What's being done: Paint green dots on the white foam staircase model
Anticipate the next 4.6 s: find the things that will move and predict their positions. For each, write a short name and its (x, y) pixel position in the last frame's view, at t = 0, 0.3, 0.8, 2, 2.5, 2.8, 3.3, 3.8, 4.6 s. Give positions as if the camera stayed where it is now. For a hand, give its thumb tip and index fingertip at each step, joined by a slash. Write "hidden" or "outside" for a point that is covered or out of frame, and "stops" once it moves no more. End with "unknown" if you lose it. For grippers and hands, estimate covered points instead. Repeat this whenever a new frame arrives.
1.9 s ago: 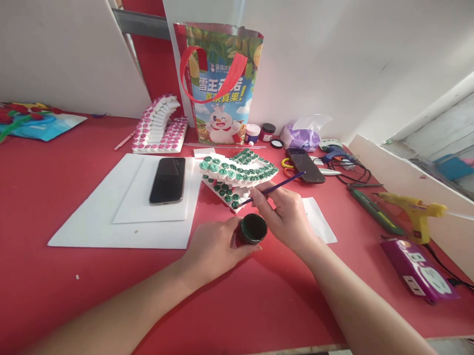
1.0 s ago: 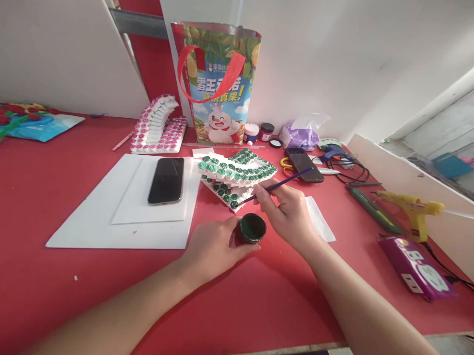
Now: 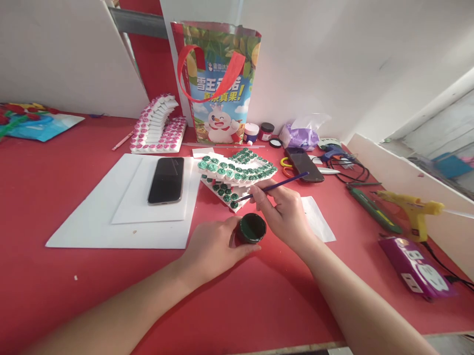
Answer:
blue paintbrush: (271, 187) (270, 188) (277, 185) (274, 188) (275, 184) (268, 185) (288, 177) (284, 181) (280, 184)
left hand: (259, 245)/(239, 238) (259, 246)/(239, 239) (260, 245)/(240, 238) (258, 245)/(238, 240) (259, 245)/(238, 240) (259, 245)/(238, 238) (257, 245)/(241, 235) (259, 249)/(245, 223) (258, 245)/(246, 226)
right hand: (253, 188)/(251, 197) (253, 188)/(250, 198) (260, 184)/(258, 197) (256, 189)/(254, 200) (256, 184)/(254, 197) (250, 186)/(247, 195) (281, 172)/(277, 184) (269, 178)/(268, 192) (266, 181)/(265, 196)

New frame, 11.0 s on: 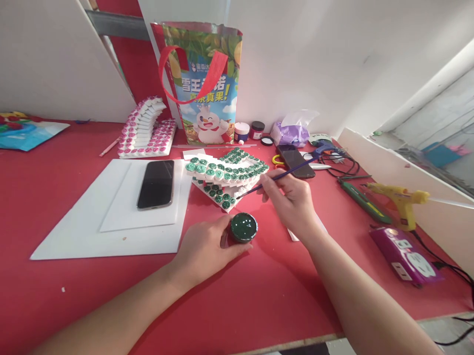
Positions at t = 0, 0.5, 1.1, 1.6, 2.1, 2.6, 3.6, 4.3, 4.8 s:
blue paintbrush: (277, 177) (289, 177) (291, 176) (273, 178) (270, 179) (272, 178) (267, 182) (271, 179) (268, 181)
right hand: (262, 176)/(261, 191) (273, 178)/(272, 193) (278, 171)/(275, 185) (257, 176)/(257, 191) (254, 178)/(254, 192) (257, 177)/(259, 193) (252, 181)/(252, 196) stops

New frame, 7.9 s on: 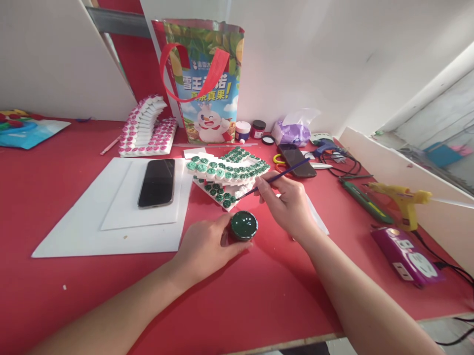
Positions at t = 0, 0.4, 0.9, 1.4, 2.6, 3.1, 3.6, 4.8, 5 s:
blue paintbrush: (273, 178) (272, 180) (271, 180) (267, 182) (286, 172) (282, 173) (276, 176) (269, 186) (269, 186)
white foam staircase model with green dots: (227, 176) (227, 176) (227, 176) (227, 176) (227, 176) (229, 175) (230, 175) (239, 175) (239, 175)
left hand: (250, 242)/(236, 230) (251, 241)/(235, 231) (251, 241)/(235, 231) (251, 241)/(236, 229) (250, 240)/(235, 230) (251, 247)/(236, 221) (207, 207)/(198, 196) (210, 210)/(206, 193) (209, 210)/(205, 193)
right hand: (258, 179)/(258, 193) (258, 178)/(259, 194) (256, 178)/(256, 193) (252, 182)/(252, 195) (276, 166)/(274, 180) (285, 163)/(289, 171) (273, 167)/(273, 174) (270, 169)/(271, 182) (271, 168)/(273, 182)

